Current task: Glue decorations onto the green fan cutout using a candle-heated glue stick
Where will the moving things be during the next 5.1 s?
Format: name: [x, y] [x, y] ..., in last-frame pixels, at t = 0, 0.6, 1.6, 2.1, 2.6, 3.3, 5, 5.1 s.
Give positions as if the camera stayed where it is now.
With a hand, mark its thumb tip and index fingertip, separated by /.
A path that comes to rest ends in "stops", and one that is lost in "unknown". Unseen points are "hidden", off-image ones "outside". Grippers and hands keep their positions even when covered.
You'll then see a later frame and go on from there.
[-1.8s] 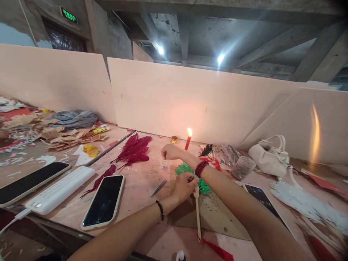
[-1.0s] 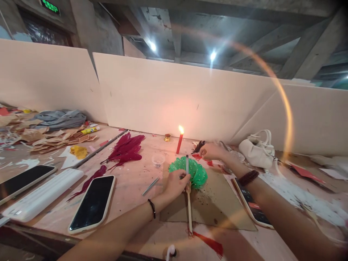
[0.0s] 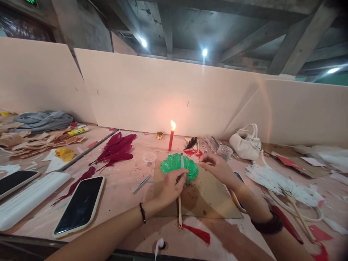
translucent glue stick: [182, 162] [187, 159] [190, 161] [190, 162] [193, 166] [191, 162] stops
small shiny decoration: [198, 163] [195, 175] [194, 175] [194, 176] [197, 179] [194, 173] hidden hidden
left hand: [187, 175]/[191, 174] [196, 174]/[196, 180] [196, 172]/[192, 181] [195, 173]/[191, 182] [199, 177]/[195, 187] [195, 171]/[192, 182] [194, 174]/[192, 178] [194, 174]/[192, 179]
right hand: [198, 162]/[200, 164] [195, 174]/[196, 177] [197, 175]/[195, 177] [196, 177]/[194, 179] [199, 179]/[201, 181] [197, 175]/[196, 176] [225, 139]/[227, 140] [228, 138]/[225, 139]

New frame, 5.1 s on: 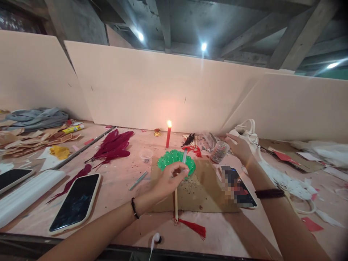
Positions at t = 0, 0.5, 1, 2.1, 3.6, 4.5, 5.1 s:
translucent glue stick: [184, 158] [185, 158] [195, 156] [178, 129] [200, 163] [200, 163] [195, 168]
left hand: [189, 171]/[188, 176] [190, 172]/[190, 177] [197, 181]/[196, 190] [176, 170]/[173, 174] [147, 175]/[147, 173] [182, 176]/[188, 173] [181, 181]/[191, 180]
right hand: [225, 134]/[222, 135] [238, 142]/[206, 141] [196, 166]/[189, 162] [175, 127]/[175, 126] [190, 172]/[193, 171] [190, 176]/[200, 171] [188, 180]/[199, 175]

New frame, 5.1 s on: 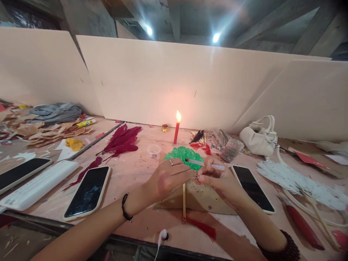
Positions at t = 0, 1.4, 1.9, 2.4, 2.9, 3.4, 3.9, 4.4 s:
translucent glue stick: [206, 165] [228, 184] [227, 185] stops
small shiny decoration: [197, 176] [193, 170] stops
left hand: [190, 178]/[201, 177] [192, 170]/[193, 179] [193, 171]/[193, 181] stops
right hand: [198, 177]/[210, 173] [209, 177]/[208, 172] [207, 179]/[206, 175] stops

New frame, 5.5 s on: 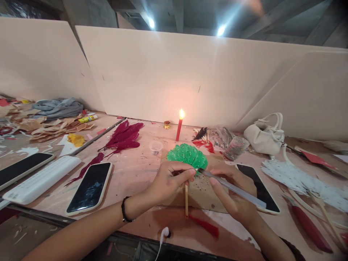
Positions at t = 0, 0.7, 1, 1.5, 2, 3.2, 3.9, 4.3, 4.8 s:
translucent glue stick: [232, 187] [243, 180] [199, 203] [194, 228] stops
small shiny decoration: [196, 170] [192, 164] [181, 149] hidden hidden hidden hidden hidden hidden
left hand: [197, 171]/[193, 184] [192, 165]/[190, 177] [183, 151]/[183, 160] [184, 169]/[180, 177] stops
right hand: [210, 179]/[210, 176] [224, 168]/[222, 160] [193, 202]/[184, 196] [196, 229]/[177, 210] [197, 231]/[177, 214] stops

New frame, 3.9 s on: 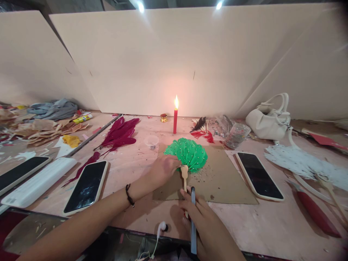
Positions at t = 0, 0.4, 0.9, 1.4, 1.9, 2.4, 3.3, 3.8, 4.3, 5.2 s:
left hand: [179, 164]/[177, 172] [179, 164]/[176, 173] [180, 165]/[177, 171] [181, 165]/[179, 170] [181, 165]/[179, 170] [180, 165]/[178, 171] [179, 163]/[176, 173] [179, 164]/[177, 171] [175, 162]/[174, 168] [146, 142]/[150, 143]
right hand: [194, 223]/[175, 207] [195, 223]/[176, 207] [196, 224]/[176, 207] [195, 224]/[176, 207] [196, 224]/[176, 208] [196, 224]/[176, 209] [193, 222]/[175, 207] [193, 221]/[176, 207] [194, 222]/[177, 197] [195, 218]/[178, 195]

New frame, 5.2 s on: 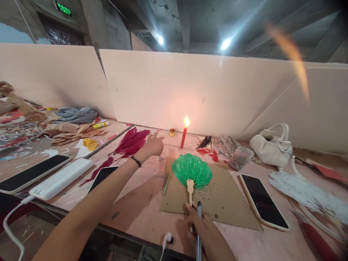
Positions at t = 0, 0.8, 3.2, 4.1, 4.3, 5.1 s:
translucent glue stick: [199, 231] [199, 231] [232, 233] [249, 163] [229, 185] [223, 192]
small bead decoration: hidden hidden hidden [201, 169] [203, 178] [203, 182]
left hand: [157, 152]/[161, 154] [162, 149]/[161, 150] [160, 147]/[160, 150] [200, 169]/[198, 175] [202, 176]/[202, 183] [203, 181]/[201, 184]
right hand: [200, 237]/[184, 208] [199, 237]/[182, 210] [210, 228]/[213, 235] [234, 155]/[231, 154] [208, 179]/[205, 180] [205, 183]/[203, 186]

